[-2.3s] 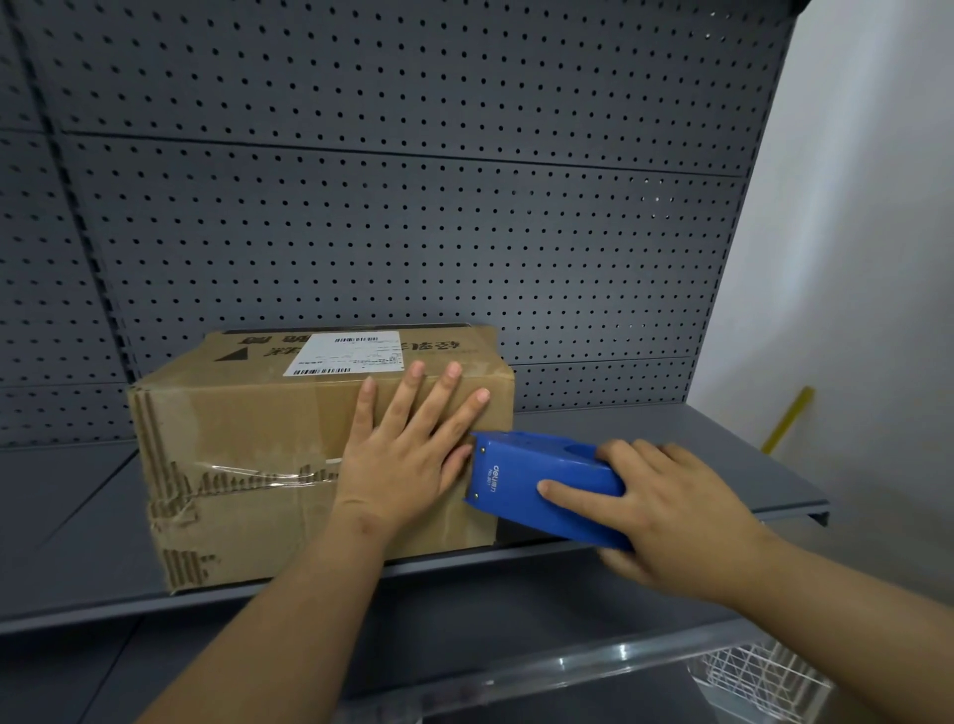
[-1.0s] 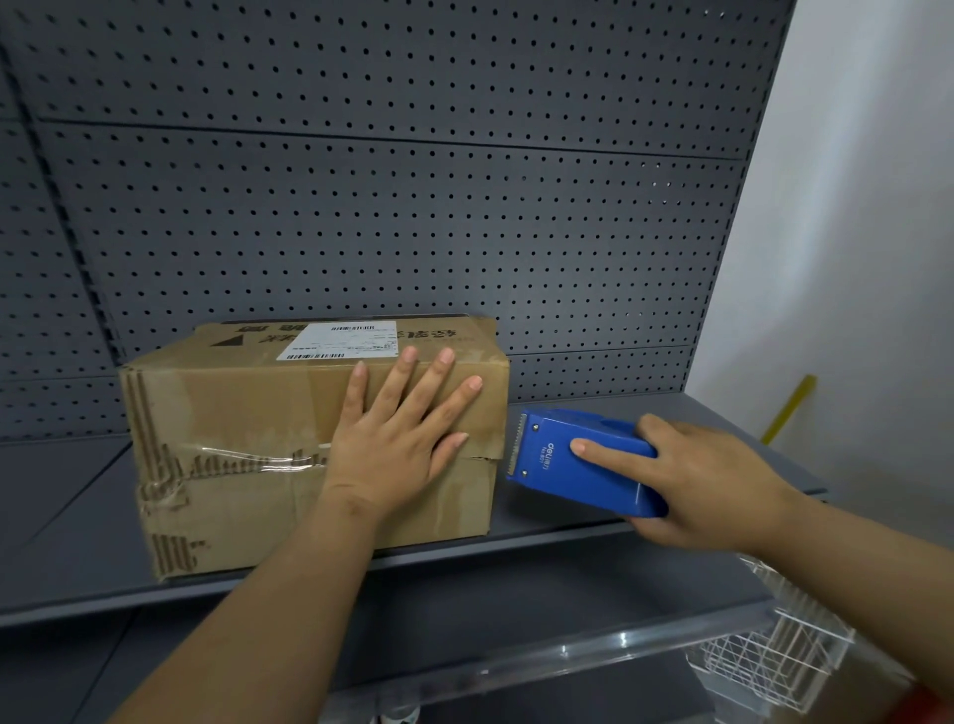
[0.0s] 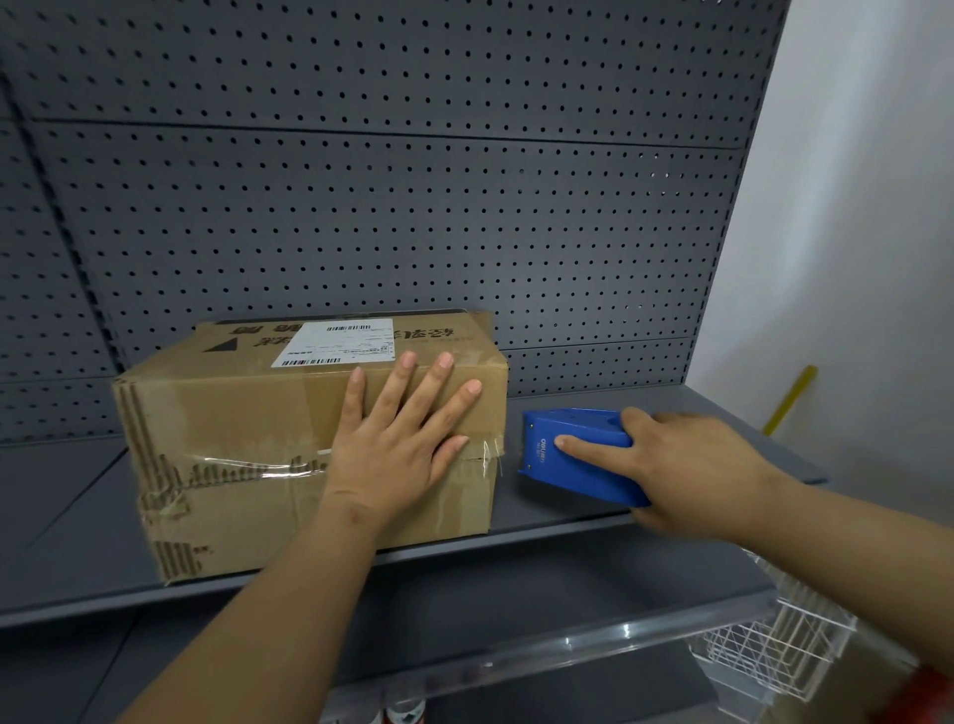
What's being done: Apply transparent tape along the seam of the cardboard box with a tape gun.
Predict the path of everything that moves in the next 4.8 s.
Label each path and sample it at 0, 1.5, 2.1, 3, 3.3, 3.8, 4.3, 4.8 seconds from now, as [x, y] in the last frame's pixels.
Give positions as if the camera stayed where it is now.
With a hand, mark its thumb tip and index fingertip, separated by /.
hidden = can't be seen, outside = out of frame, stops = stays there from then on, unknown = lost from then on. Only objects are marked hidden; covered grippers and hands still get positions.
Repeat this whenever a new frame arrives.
blue tape gun: [587, 455] [565, 440] [575, 369] [567, 328] [559, 326] [549, 325] [541, 300] [438, 336]
left hand: [467, 430]/[475, 375] [463, 427]/[470, 372] [464, 428]/[469, 370] [505, 490]/[485, 457] [507, 480]/[505, 441] [512, 480]/[497, 452] [510, 506]/[522, 454] [302, 228]/[353, 263]
right hand: [619, 498]/[552, 432] [587, 452]/[518, 413] [583, 407]/[551, 326] [582, 375]/[556, 282] [575, 379]/[546, 285] [574, 390]/[543, 299] [558, 360]/[529, 255] [469, 452]/[431, 298]

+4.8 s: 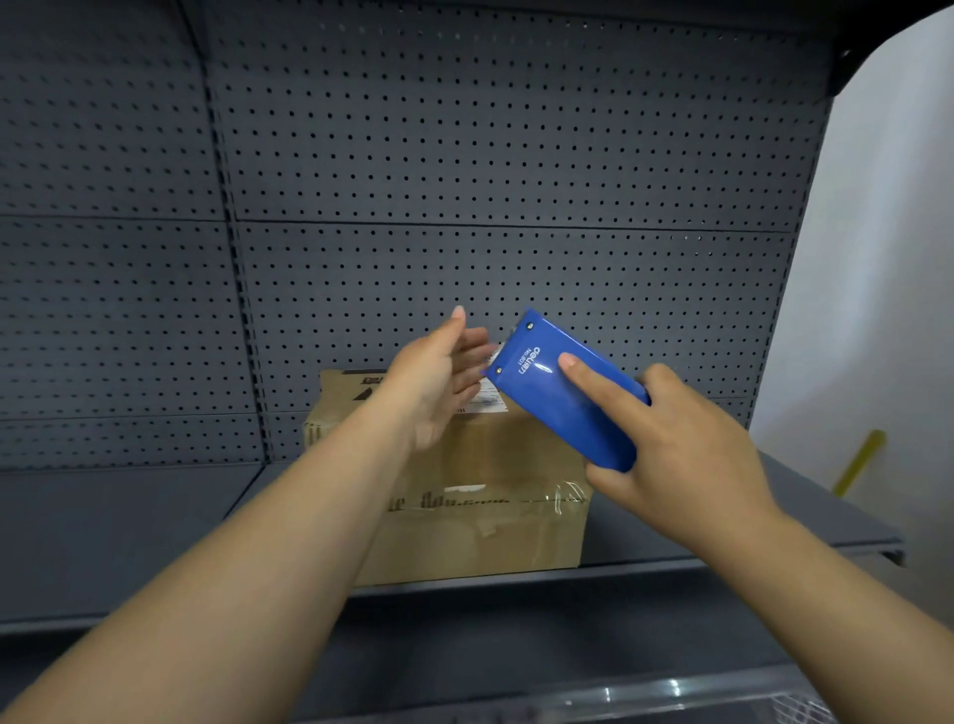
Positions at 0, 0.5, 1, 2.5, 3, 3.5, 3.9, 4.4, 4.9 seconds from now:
blue tape gun: [572, 391] [546, 414] [541, 435] [713, 535] [684, 549] [655, 545] [646, 547] [636, 547] [629, 572]
left hand: [466, 310]/[491, 333] [484, 334]/[504, 361] [476, 346]/[486, 376] [630, 390]/[624, 400] [616, 385]/[604, 393] [594, 392]/[588, 401] [585, 390]/[574, 362] [600, 412]/[626, 390] [602, 421]/[615, 404]
right hand: [593, 481]/[571, 364] [562, 516]/[545, 388] [555, 543]/[537, 407] [721, 572]/[705, 559] [679, 587]/[674, 576] [649, 582]/[643, 570] [637, 580]/[631, 571] [626, 592]/[624, 578] [621, 606]/[615, 594]

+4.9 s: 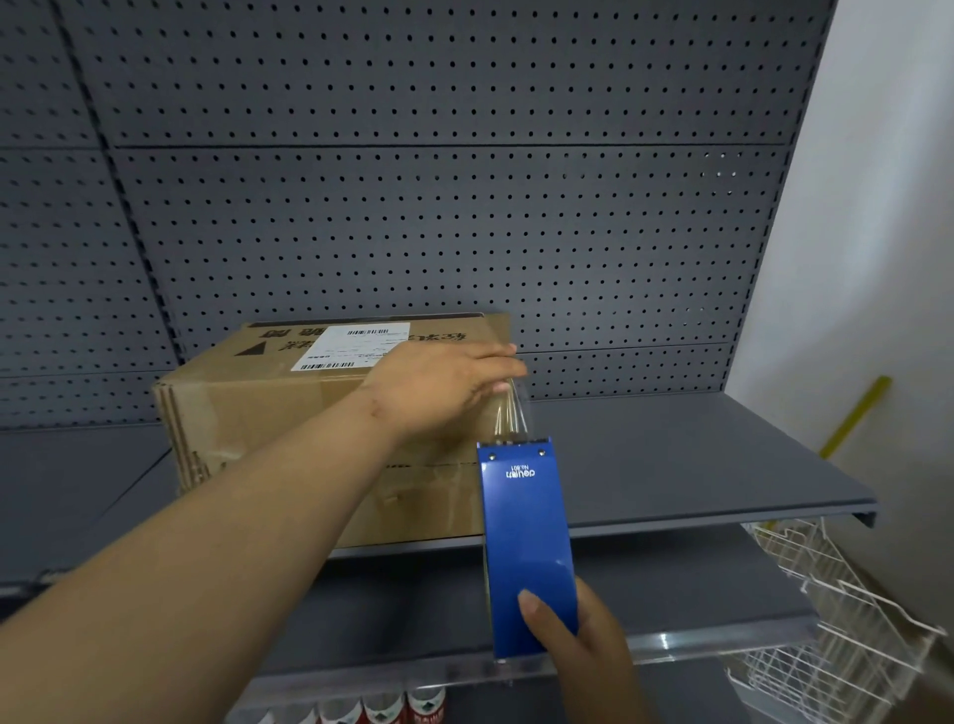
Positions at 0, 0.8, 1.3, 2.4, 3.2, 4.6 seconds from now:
brown cardboard box: [340, 433] [336, 428] [345, 417] [348, 372] [349, 374] [352, 367]
blue tape gun: [528, 546] [521, 523] [517, 481] [502, 406] [525, 476] [515, 498]
left hand: [512, 374]/[535, 354] [474, 382]/[487, 357] [478, 337]/[489, 303] [467, 325]/[500, 292] [469, 321]/[507, 298] [507, 368]/[516, 302]
right hand: [513, 585]/[510, 570] [516, 554]/[508, 554] [516, 508]/[502, 522] [510, 411]/[487, 413] [523, 502]/[515, 501] [510, 521]/[508, 516]

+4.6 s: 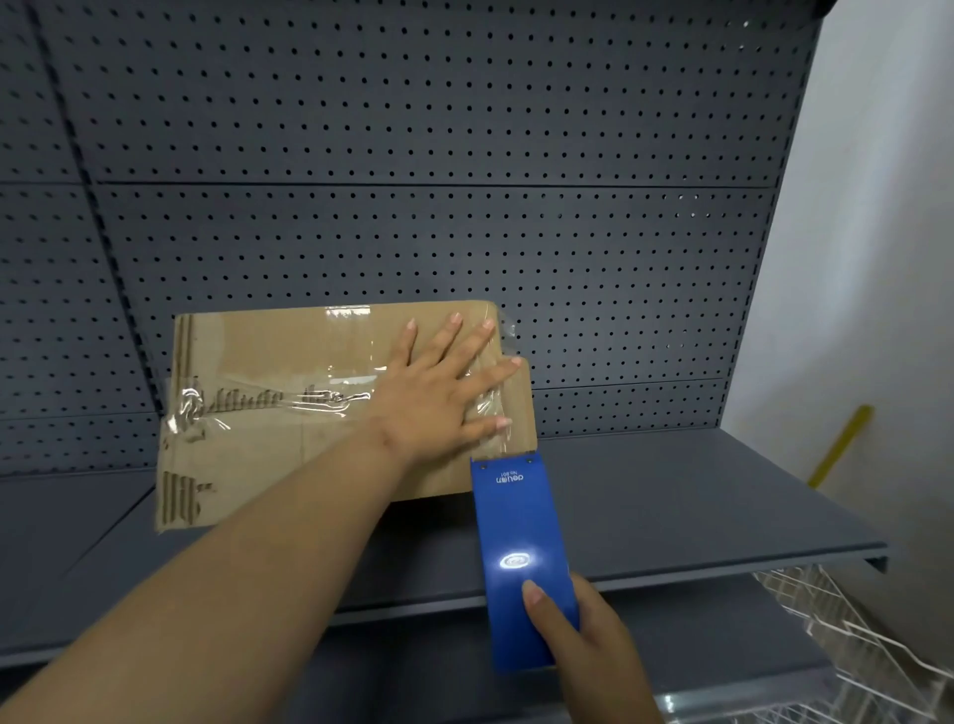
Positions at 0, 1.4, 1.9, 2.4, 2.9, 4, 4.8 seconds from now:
brown cardboard box: [346, 415] [347, 394] [357, 397] [358, 401] stops
blue tape gun: [525, 560] [543, 517] [551, 453] [545, 473] [552, 535] [545, 496] [533, 458]
left hand: [511, 414]/[518, 345] [450, 456]/[516, 365] [489, 410]/[523, 347] [491, 402]/[514, 347] [487, 399]/[511, 343] [523, 391]/[526, 336] [521, 385]/[524, 337]
right hand: [519, 586]/[519, 581] [538, 532]/[530, 539] [568, 439]/[534, 447] [549, 484]/[529, 482] [547, 533]/[536, 536] [543, 479]/[522, 495] [526, 411]/[521, 436]

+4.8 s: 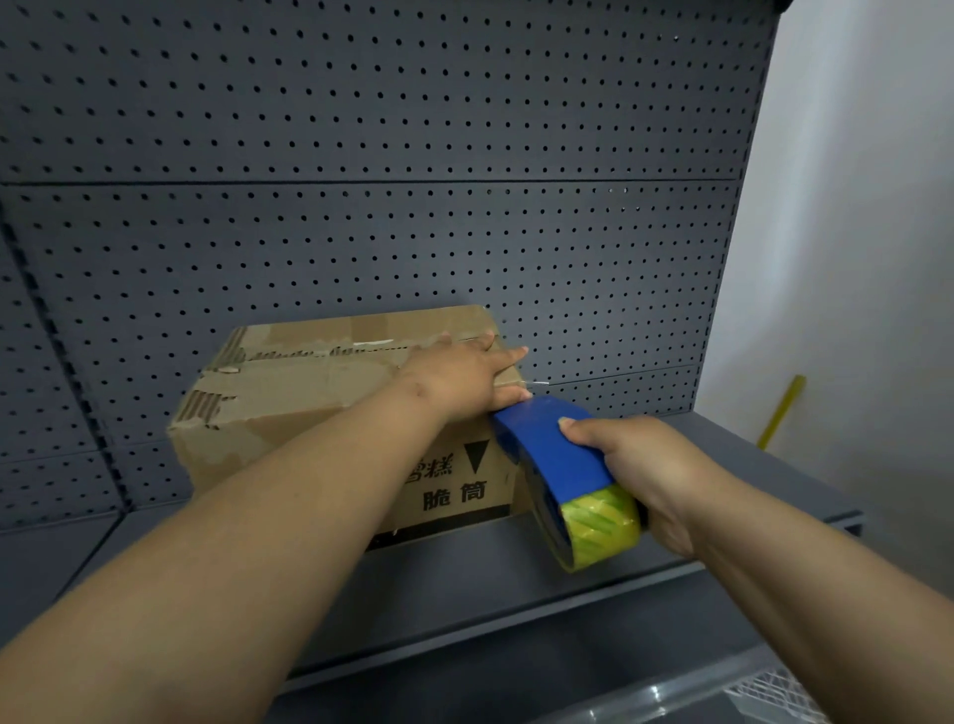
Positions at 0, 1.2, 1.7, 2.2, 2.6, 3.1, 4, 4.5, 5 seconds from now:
brown cardboard box: [355, 430] [363, 437] [363, 438] [361, 437] [364, 438] [374, 437] [354, 446] [396, 497] [402, 511]
blue tape gun: [566, 475] [640, 393] [647, 365] [629, 360] [608, 364] [574, 340] [352, 346] [343, 497] [255, 550]
left hand: [528, 392]/[523, 341] [528, 385]/[517, 339] [526, 384]/[521, 382] [526, 401]/[518, 397] [521, 399]/[535, 394] [474, 325]/[489, 286] [304, 422]/[308, 356] [305, 608]/[313, 529] [71, 330]/[175, 342]
right hand: [552, 425]/[551, 452] [646, 344]/[632, 371] [660, 319]/[641, 344] [640, 313]/[624, 336] [620, 317]/[602, 340] [601, 294]/[569, 309] [395, 315]/[350, 340] [366, 504]/[349, 519] [293, 568]/[263, 625]

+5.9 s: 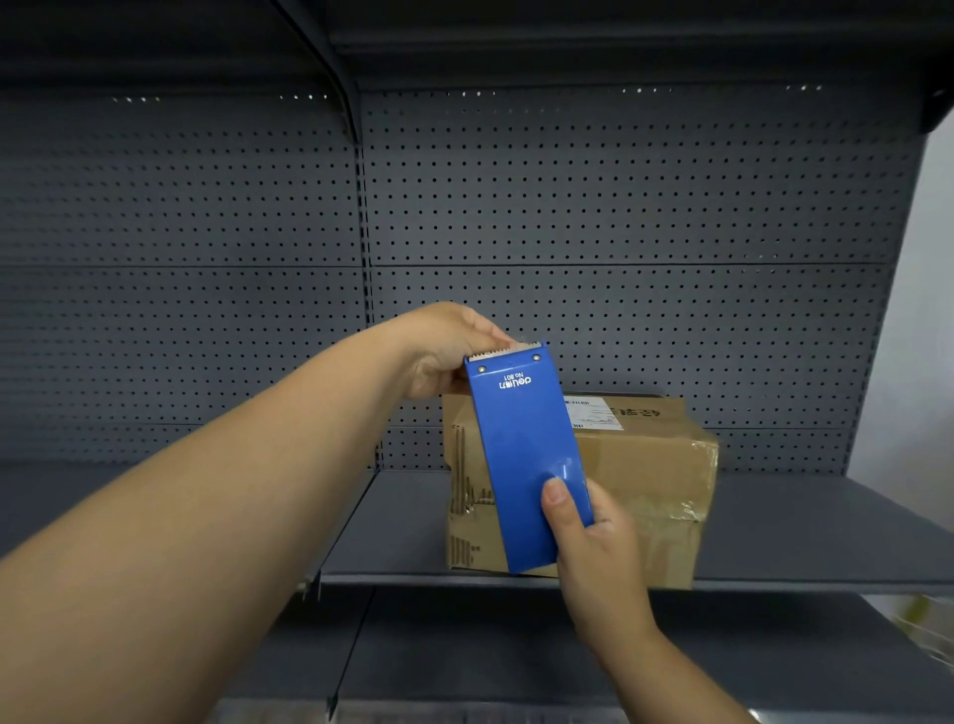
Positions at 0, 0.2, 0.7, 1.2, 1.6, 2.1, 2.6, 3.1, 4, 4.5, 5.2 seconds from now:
brown cardboard box: [581, 490] [581, 490] [581, 490] [581, 490] [581, 490] [581, 490] [581, 490] [581, 490] [580, 466] [576, 445] [586, 437]
blue tape gun: [528, 455] [512, 454] [501, 445] [464, 503] [463, 503] [451, 514] [453, 514] [456, 514] [471, 447] [482, 411] [495, 400]
left hand: [521, 352]/[517, 361] [517, 340]/[505, 353] [497, 311]/[488, 318] [483, 396]/[477, 406] [486, 400]/[480, 408] [477, 402]/[474, 409] [477, 416]/[471, 399] [459, 418]/[486, 416] [492, 399]/[506, 393] [489, 360]/[502, 360] [489, 337]/[486, 375]
right hand: [548, 479]/[526, 493] [528, 482]/[499, 495] [501, 466]/[484, 468] [455, 517]/[441, 530] [457, 518]/[442, 528] [444, 534]/[433, 536] [445, 535]/[437, 535] [451, 536]/[436, 542] [480, 450]/[459, 460] [493, 403]/[474, 414] [506, 391]/[486, 397]

